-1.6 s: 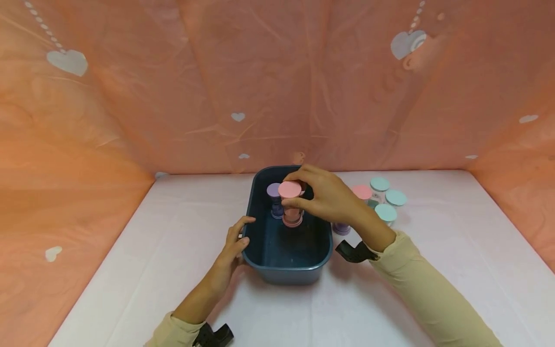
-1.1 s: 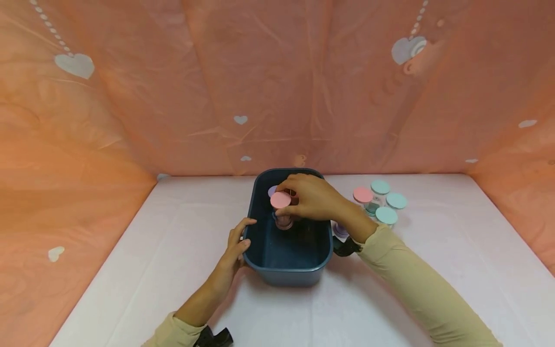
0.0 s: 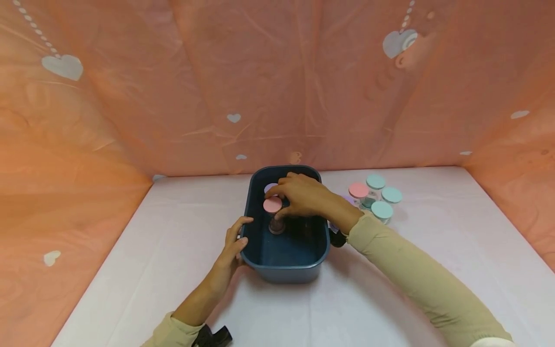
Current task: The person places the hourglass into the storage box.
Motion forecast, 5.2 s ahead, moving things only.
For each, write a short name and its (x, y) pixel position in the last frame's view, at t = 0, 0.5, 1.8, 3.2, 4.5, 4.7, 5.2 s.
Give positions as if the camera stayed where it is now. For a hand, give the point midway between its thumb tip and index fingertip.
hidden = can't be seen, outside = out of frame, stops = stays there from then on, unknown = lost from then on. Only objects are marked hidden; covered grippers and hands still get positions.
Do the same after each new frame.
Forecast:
purple hourglass: (346, 202) (346, 202) (346, 202) (340, 216) (342, 207) (343, 206) (347, 201)
right hand: (268, 209) (279, 199) (336, 205) (337, 211) (339, 203) (339, 199) (343, 192)

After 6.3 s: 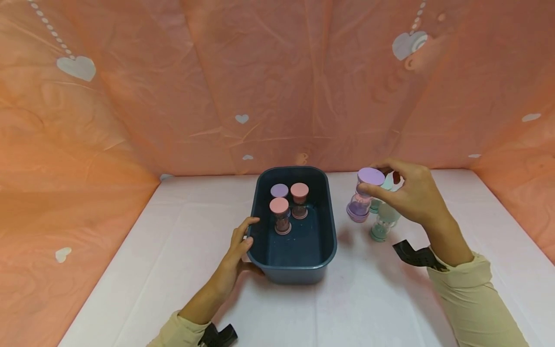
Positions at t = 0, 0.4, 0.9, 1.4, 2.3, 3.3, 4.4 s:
purple hourglass: (364, 194) (373, 188) (365, 190) (346, 200) (324, 212) (303, 210) (297, 216)
right hand: (363, 182) (371, 174) (364, 178) (345, 189) (322, 199) (293, 201) (291, 207)

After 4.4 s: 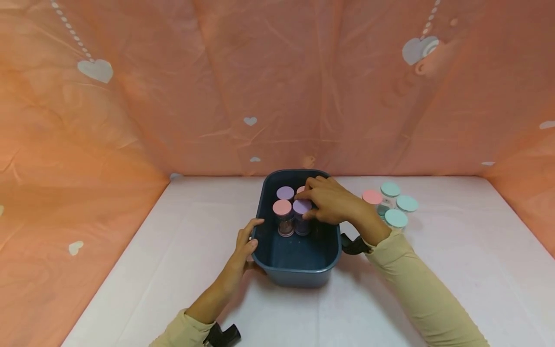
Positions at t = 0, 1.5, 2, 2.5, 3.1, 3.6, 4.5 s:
right hand: (297, 209) (361, 197) (398, 192) (403, 202) (401, 209) stops

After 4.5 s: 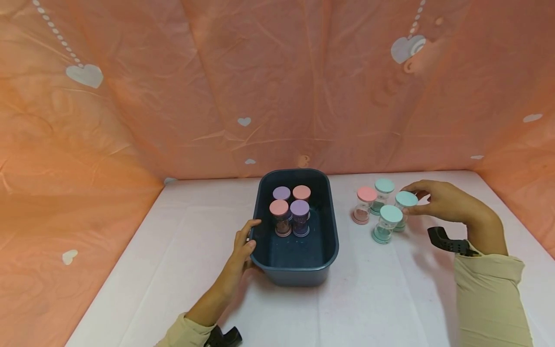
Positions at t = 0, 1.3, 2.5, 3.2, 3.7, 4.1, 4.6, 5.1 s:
mint green hourglass: (402, 209) (405, 193) (402, 186) (399, 183) (389, 184) (379, 187) (361, 191) (350, 193)
right hand: (398, 204) (404, 185) (400, 177) (398, 174) (387, 176) (376, 178) (359, 183) (346, 184)

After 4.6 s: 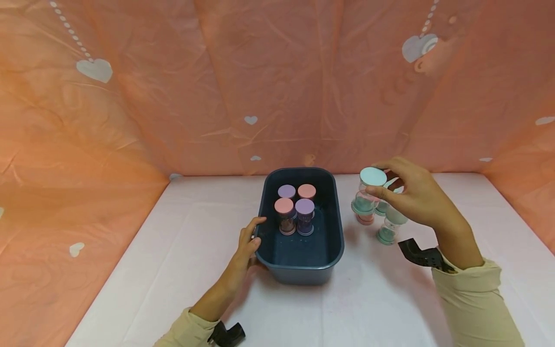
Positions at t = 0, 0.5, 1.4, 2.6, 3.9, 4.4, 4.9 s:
mint green hourglass: (368, 191) (356, 193) (333, 208) (288, 232) (283, 234) stops
right hand: (365, 183) (353, 184) (326, 199) (280, 229) (293, 218) (329, 203) (366, 189)

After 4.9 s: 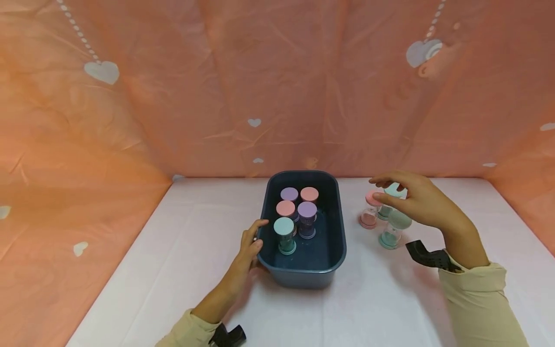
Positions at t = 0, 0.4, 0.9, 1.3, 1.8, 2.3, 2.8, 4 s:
mint green hourglass: (394, 229) (394, 229) (394, 229) (394, 231) (393, 231) (395, 230) (397, 229) (396, 218)
right hand: (369, 192) (389, 208) (391, 224) (390, 224) (387, 223) (388, 223) (388, 223) (388, 211)

